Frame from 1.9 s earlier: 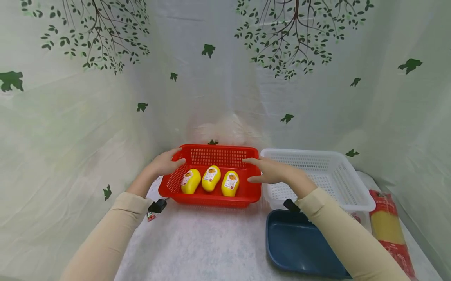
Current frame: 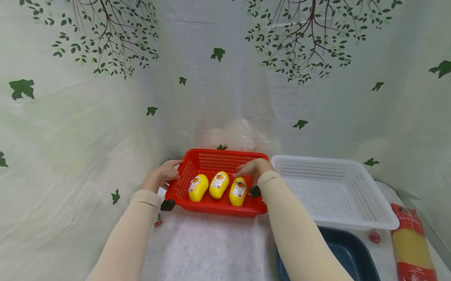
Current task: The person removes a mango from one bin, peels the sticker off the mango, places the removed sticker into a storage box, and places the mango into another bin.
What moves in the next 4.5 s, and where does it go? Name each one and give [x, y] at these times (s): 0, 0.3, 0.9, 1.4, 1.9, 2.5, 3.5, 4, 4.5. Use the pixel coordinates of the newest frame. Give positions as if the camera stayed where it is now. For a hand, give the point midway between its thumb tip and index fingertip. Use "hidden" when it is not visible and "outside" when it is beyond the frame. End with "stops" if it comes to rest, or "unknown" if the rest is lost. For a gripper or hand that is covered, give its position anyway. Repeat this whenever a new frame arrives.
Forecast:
yellow mango: [238, 192] [238, 192] [236, 193] [239, 190] [242, 185] [240, 185] [236, 205] [234, 229] [229, 248]
white printed fruit sticker: [240, 190] [240, 190] [237, 190] [239, 186] [241, 182] [240, 181] [236, 202] [234, 226] [227, 244]
left hand: [175, 169] [176, 170] [176, 170] [176, 170] [177, 170] [176, 170] [175, 172] [173, 174] [169, 181]
right hand: [228, 172] [227, 175] [227, 182] [229, 178] [231, 174] [228, 175] [224, 192] [221, 215] [214, 232]

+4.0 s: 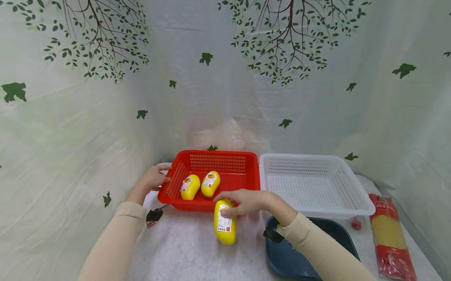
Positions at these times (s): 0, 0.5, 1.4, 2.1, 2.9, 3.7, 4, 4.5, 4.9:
yellow mango: [225, 222] [221, 239] [218, 252] stops
white printed fruit sticker: [225, 219] [219, 236] [216, 249] [217, 246] stops
left hand: [165, 175] [161, 182] [155, 202] [175, 226] [206, 243] stops
right hand: [212, 210] [206, 227] [205, 238] [209, 233] [211, 239] stops

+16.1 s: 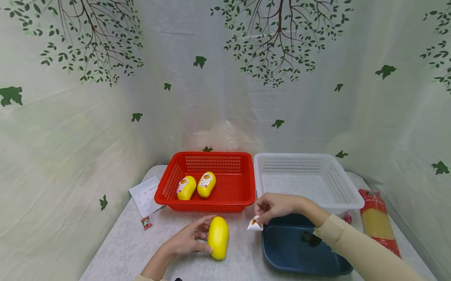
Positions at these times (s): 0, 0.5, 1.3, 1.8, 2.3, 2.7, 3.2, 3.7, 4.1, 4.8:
white printed fruit sticker: [255, 224] [270, 234] [282, 243] stops
right hand: [252, 222] [267, 231] [275, 239] [276, 239] [276, 239] [276, 238] [276, 236] [273, 230] [288, 193] [333, 172]

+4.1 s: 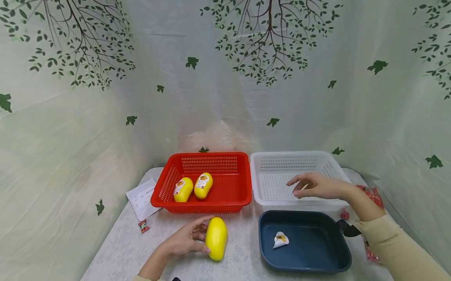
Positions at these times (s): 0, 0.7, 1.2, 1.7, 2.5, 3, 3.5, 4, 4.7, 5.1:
yellow mango: [216, 239] [214, 231] [214, 225] [218, 207] [246, 168] [259, 160] [269, 164] [276, 172] [277, 182] [278, 188]
left hand: [207, 232] [204, 224] [204, 218] [208, 200] [236, 162] [250, 156] [261, 160] [268, 166] [272, 178] [269, 183]
right hand: [284, 192] [328, 169] [342, 177] [340, 179] stops

